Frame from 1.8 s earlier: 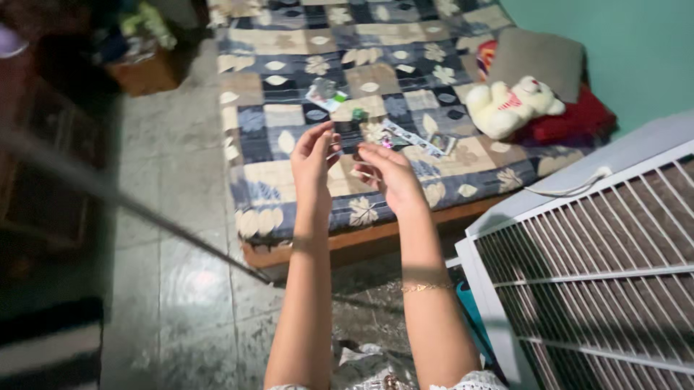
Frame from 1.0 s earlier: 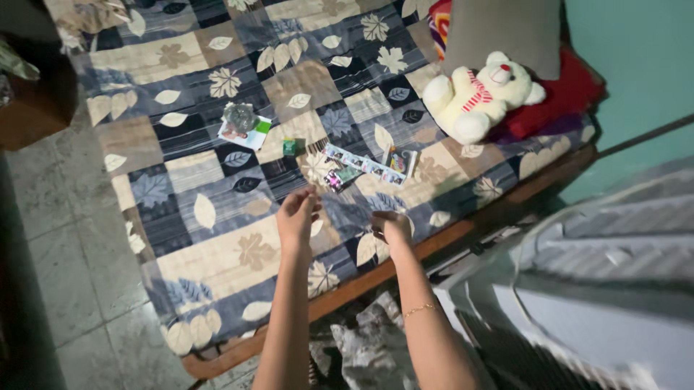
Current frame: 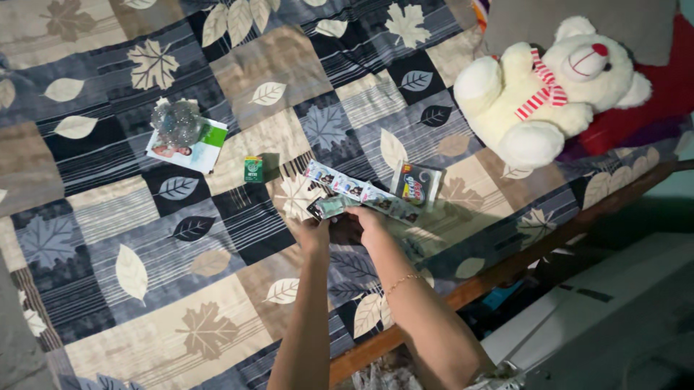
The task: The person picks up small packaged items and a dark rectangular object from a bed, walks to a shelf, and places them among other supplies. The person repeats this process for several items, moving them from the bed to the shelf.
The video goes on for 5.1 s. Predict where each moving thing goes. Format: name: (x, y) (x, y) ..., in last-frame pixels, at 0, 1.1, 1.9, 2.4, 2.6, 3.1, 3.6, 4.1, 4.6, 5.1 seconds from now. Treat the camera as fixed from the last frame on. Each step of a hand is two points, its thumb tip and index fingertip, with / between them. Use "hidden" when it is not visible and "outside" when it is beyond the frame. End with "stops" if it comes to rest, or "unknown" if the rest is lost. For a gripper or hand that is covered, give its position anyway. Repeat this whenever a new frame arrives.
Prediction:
black and pink shampoo sachet strip: (331, 207) (331, 237) (311, 246) (316, 243) (319, 252) (321, 275) (255, 270) outside outside outside
left hand: (329, 215)/(323, 215) (317, 243)/(321, 227) (293, 241)/(284, 235) (316, 246)/(303, 237) (302, 246)/(309, 234) (301, 240)/(327, 245) (216, 268)/(241, 252) outside outside unknown
right hand: (348, 209)/(349, 210) (344, 219)/(340, 215) (336, 230)/(334, 236) (334, 209)/(328, 221) (315, 220)/(327, 230) (288, 236)/(298, 224) (236, 256)/(230, 233) outside outside unknown

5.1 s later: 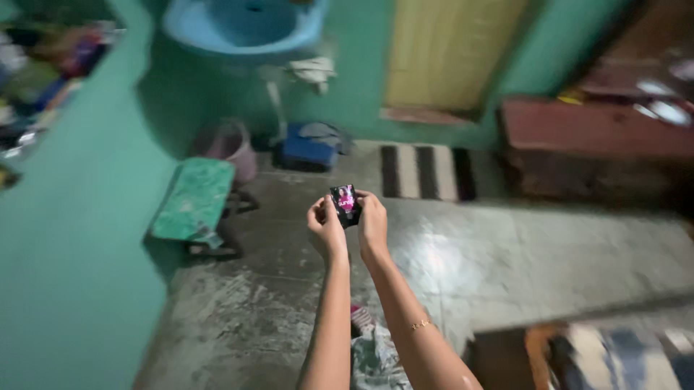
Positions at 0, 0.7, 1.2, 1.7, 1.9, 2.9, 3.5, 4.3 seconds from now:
black and pink shampoo sachet strip: (346, 205) (180, 159) (75, 129) (53, 134) (33, 131) (14, 127) (10, 126) outside
left hand: (328, 197)/(327, 201) (154, 155)/(159, 163) (40, 122)/(59, 132) (38, 130)/(39, 135) (20, 126)/(18, 133) (16, 129)/(7, 134) (4, 131)/outside (0, 126)/outside
right hand: (364, 197)/(352, 192) (183, 142)/(177, 143) (73, 119)/(72, 114) (53, 120)/(51, 119) (33, 114)/(31, 114) (10, 110)/(9, 100) (6, 109)/outside (9, 136)/outside

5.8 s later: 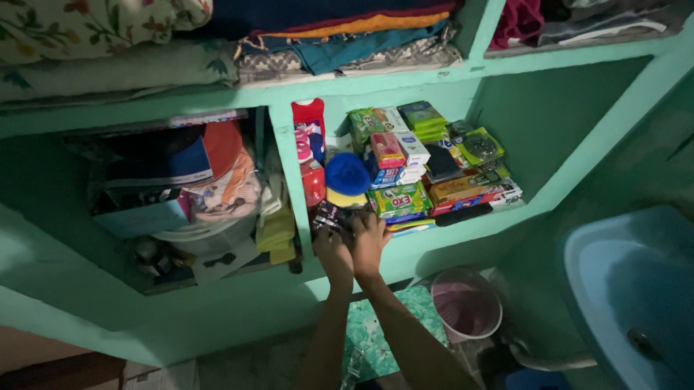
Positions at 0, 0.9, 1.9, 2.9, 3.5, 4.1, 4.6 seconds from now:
left hand: (337, 236)/(335, 228) (328, 229)/(331, 223) (327, 238)/(338, 234) (526, 376)/(527, 377) unknown
right hand: (344, 232)/(348, 219) (351, 229)/(352, 216) (359, 242)/(373, 228) outside unknown

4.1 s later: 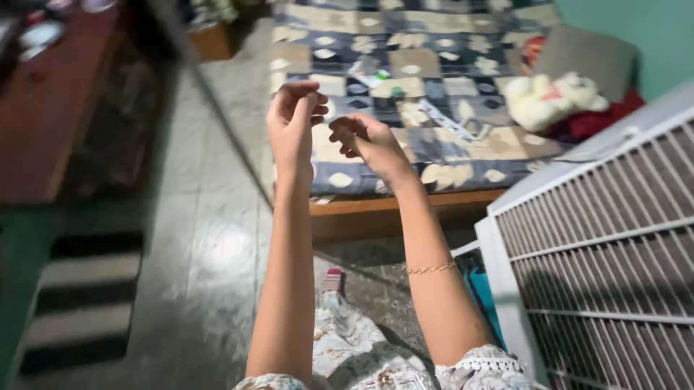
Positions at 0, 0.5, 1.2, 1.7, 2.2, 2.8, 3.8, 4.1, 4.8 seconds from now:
white and blue sachet strip: (447, 121) (447, 121) (447, 121) (442, 127) (443, 86) (388, 77) (153, 342) outside outside
left hand: (311, 96)/(315, 88) (395, 24)/(398, 20) (445, 84)/(444, 84) (431, 117)/(433, 105) (434, 99)/(431, 87) (368, 75)/(369, 77) (147, 357)/(141, 351) outside outside
right hand: (340, 133)/(335, 128) (391, 93)/(388, 89) (455, 141)/(461, 138) (449, 134)/(448, 129) (452, 88)/(447, 89) (395, 79)/(394, 80) (157, 320)/(150, 327) outside outside

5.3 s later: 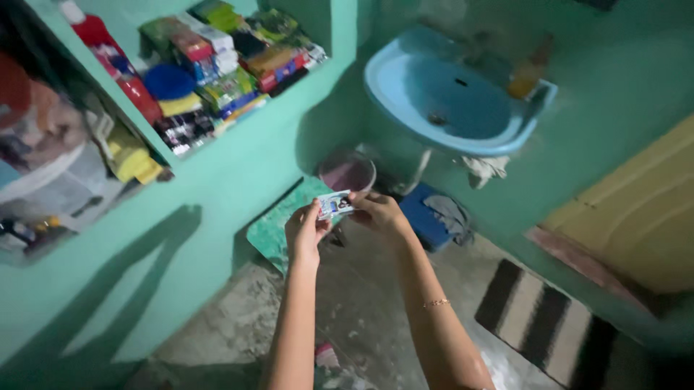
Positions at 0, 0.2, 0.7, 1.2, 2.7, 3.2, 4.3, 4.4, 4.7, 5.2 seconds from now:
white and blue sachet strip: (335, 204) (310, 172) (321, 107) (321, 52) (310, 36) (310, 36) hidden hidden hidden hidden
left hand: (315, 201)/(318, 206) (292, 166)/(295, 173) (289, 103)/(294, 106) (297, 55)/(299, 58) (280, 36)/(283, 40) (301, 50)/(302, 52) outside outside outside unknown
right hand: (354, 195)/(350, 198) (330, 165)/(326, 167) (331, 111)/(329, 109) (328, 56)/(332, 58) (320, 36)/(322, 44) (339, 53)/(343, 60) outside outside unknown

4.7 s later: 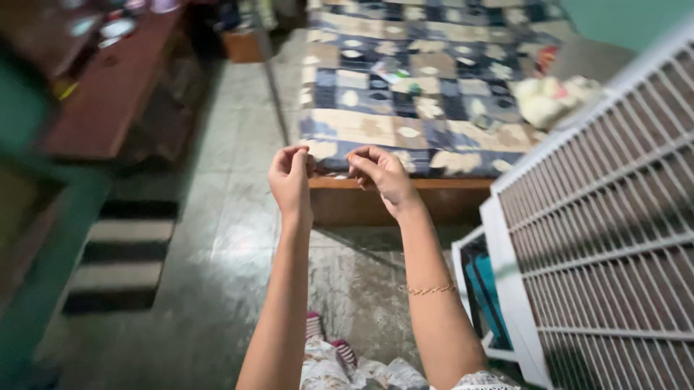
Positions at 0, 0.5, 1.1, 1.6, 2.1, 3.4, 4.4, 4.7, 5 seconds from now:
small green box: (415, 89) (415, 89) (415, 89) (415, 89) (415, 89) (368, 35) (85, 325) outside outside
left hand: (301, 151)/(305, 150) (382, 78)/(388, 88) (397, 44)/(397, 51) (408, 68)/(408, 70) (404, 84)/(402, 93) (367, 50)/(359, 43) (99, 332)/(64, 339) outside outside
right hand: (353, 156)/(350, 159) (438, 98)/(436, 102) (435, 73)/(432, 75) (437, 84)/(436, 82) (418, 105)/(418, 99) (375, 41)/(370, 33) (82, 300)/(83, 314) outside outside

